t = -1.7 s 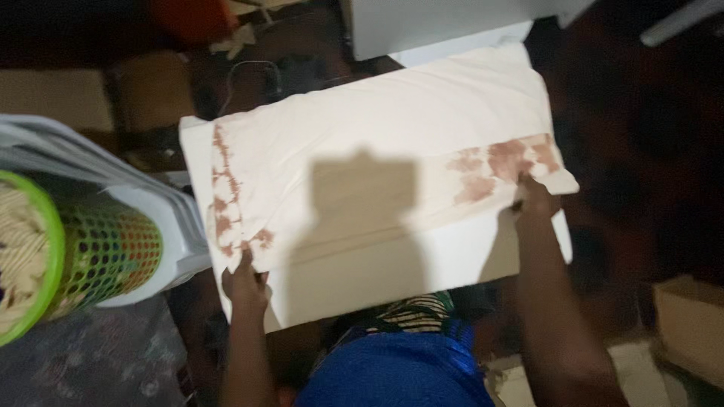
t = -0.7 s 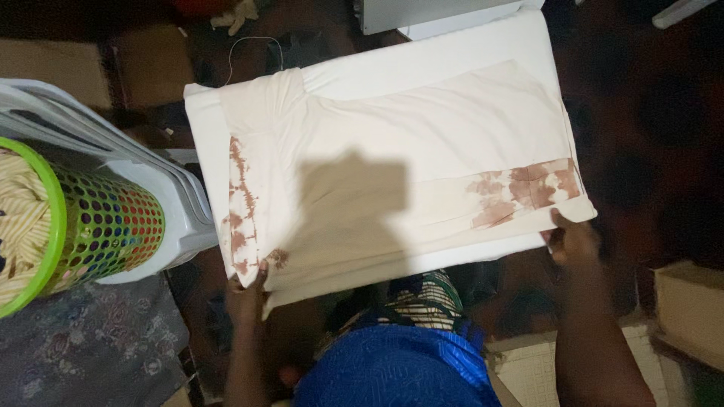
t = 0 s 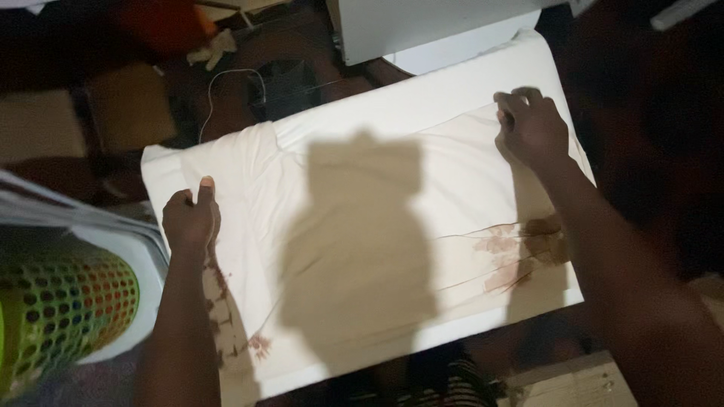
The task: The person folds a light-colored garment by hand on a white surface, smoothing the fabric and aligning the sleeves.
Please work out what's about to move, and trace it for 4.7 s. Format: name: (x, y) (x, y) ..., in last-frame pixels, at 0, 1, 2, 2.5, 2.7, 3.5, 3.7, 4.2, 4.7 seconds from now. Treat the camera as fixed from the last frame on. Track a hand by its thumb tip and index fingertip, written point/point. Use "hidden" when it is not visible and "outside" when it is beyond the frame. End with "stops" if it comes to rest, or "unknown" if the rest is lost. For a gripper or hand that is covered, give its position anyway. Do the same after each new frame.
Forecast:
cream shirt with brown tie-dye trim: (379, 240) (375, 207) (376, 208) (370, 216) (372, 215) (380, 232) (384, 235) (362, 236) (375, 252)
left hand: (208, 183)/(203, 203) (325, 197)/(307, 161) (322, 195)/(295, 157) (281, 149)/(279, 133) (283, 151)/(283, 143) (185, 208)/(171, 196) (189, 170)/(184, 185) (167, 210)/(176, 218) (214, 269)/(215, 282)
right hand: (503, 116)/(503, 99) (426, 182)/(432, 142) (521, 64)/(539, 54) (495, 88)/(500, 85) (485, 82)/(492, 80) (513, 110)/(530, 86) (490, 124)/(497, 112) (519, 142)/(517, 137) (519, 218)/(521, 204)

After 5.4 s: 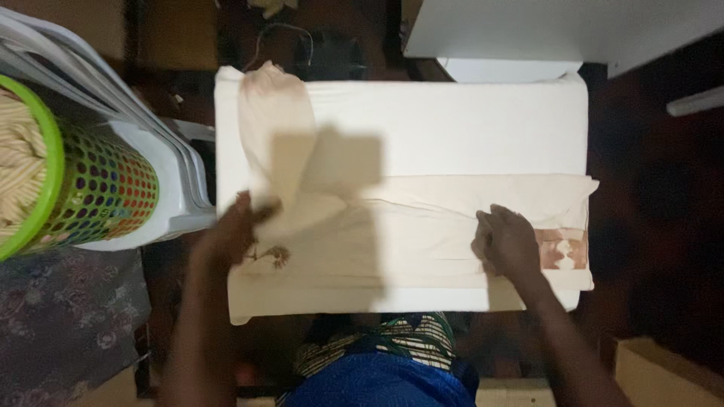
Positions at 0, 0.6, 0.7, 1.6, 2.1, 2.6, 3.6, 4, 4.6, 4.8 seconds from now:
cream shirt with brown tie-dye trim: (407, 228) (400, 241) (400, 247) (393, 250) (399, 318) (418, 310) (392, 325) (376, 326) (390, 342) (398, 340)
left hand: (271, 197)/(264, 194) (290, 280)/(296, 274) (294, 283)/(301, 274) (299, 246)/(312, 225) (311, 269)/(314, 221) (336, 270)/(364, 247) (371, 281)/(367, 264) (354, 292)/(341, 272) (347, 320)/(355, 295) (354, 319)/(360, 292)
right hand: (482, 226)/(479, 212) (305, 186)/(301, 190) (302, 205)/(304, 203) (349, 332)/(344, 324) (384, 300)/(381, 252) (413, 259)/(414, 226) (385, 288)/(390, 283) (373, 290)/(374, 278) (366, 298)/(364, 283) (368, 296)/(366, 281)

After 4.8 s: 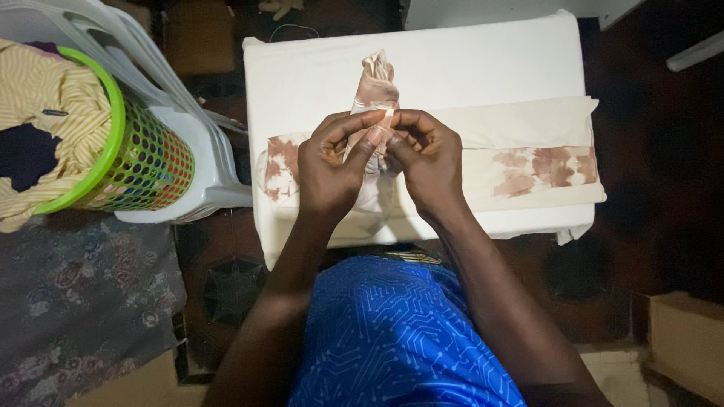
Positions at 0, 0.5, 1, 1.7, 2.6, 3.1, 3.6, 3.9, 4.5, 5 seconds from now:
left hand: (377, 137)/(379, 116) (389, 136)/(390, 120) (387, 136)/(386, 119) (374, 131)/(372, 118) (353, 121)/(368, 121) (371, 134)/(365, 121) (384, 139)/(388, 121) (384, 138)/(384, 117) (366, 131)/(366, 117) (379, 137)/(380, 116)
right hand: (386, 135)/(384, 123) (395, 133)/(393, 122) (402, 128)/(410, 118) (391, 131)/(414, 121) (389, 129)/(384, 117) (388, 135)/(390, 124) (392, 139)/(392, 127) (397, 137)/(395, 125) (387, 138)/(380, 134) (396, 130)/(413, 120)

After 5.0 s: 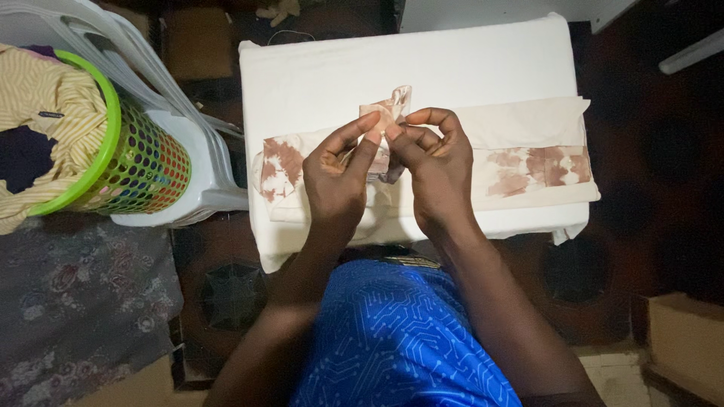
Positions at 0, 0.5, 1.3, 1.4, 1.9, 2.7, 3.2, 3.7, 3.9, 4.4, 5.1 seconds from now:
left hand: (376, 139)/(376, 117) (378, 138)/(378, 115) (361, 136)/(357, 123) (361, 138)/(357, 126) (358, 131)/(356, 123) (352, 129)/(360, 136) (340, 123)/(351, 130) (350, 136)/(351, 138) (356, 140)/(360, 146) (352, 132)/(360, 138) (328, 226)/(324, 225)
right hand: (392, 131)/(409, 121) (402, 128)/(418, 124) (380, 138)/(396, 119) (381, 138)/(394, 119) (396, 123)/(418, 99) (404, 121)/(412, 97) (395, 133)/(395, 119) (398, 127)/(405, 113) (396, 121)/(399, 120) (398, 118)/(393, 126) (412, 138)/(416, 134)

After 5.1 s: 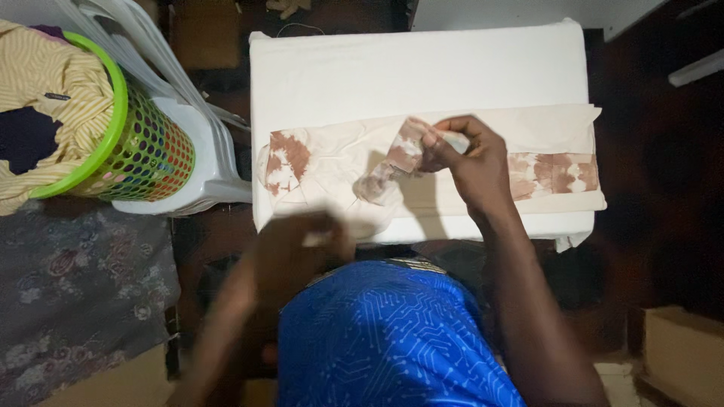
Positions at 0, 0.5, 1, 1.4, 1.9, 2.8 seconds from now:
cream shirt with brown tie-dye trim: (428, 167) (423, 157) (423, 152) (418, 149) (423, 151) (431, 150)
left hand: (336, 225)/(331, 225) (288, 234)/(284, 238) (286, 203)/(282, 206) (291, 148)/(296, 157) (302, 133)/(306, 146) (281, 119)/(294, 136)
right hand: (425, 141)/(429, 136) (429, 186)/(434, 182) (406, 198)/(412, 192) (399, 223)/(399, 209) (408, 189)/(414, 183) (404, 219)/(410, 206)

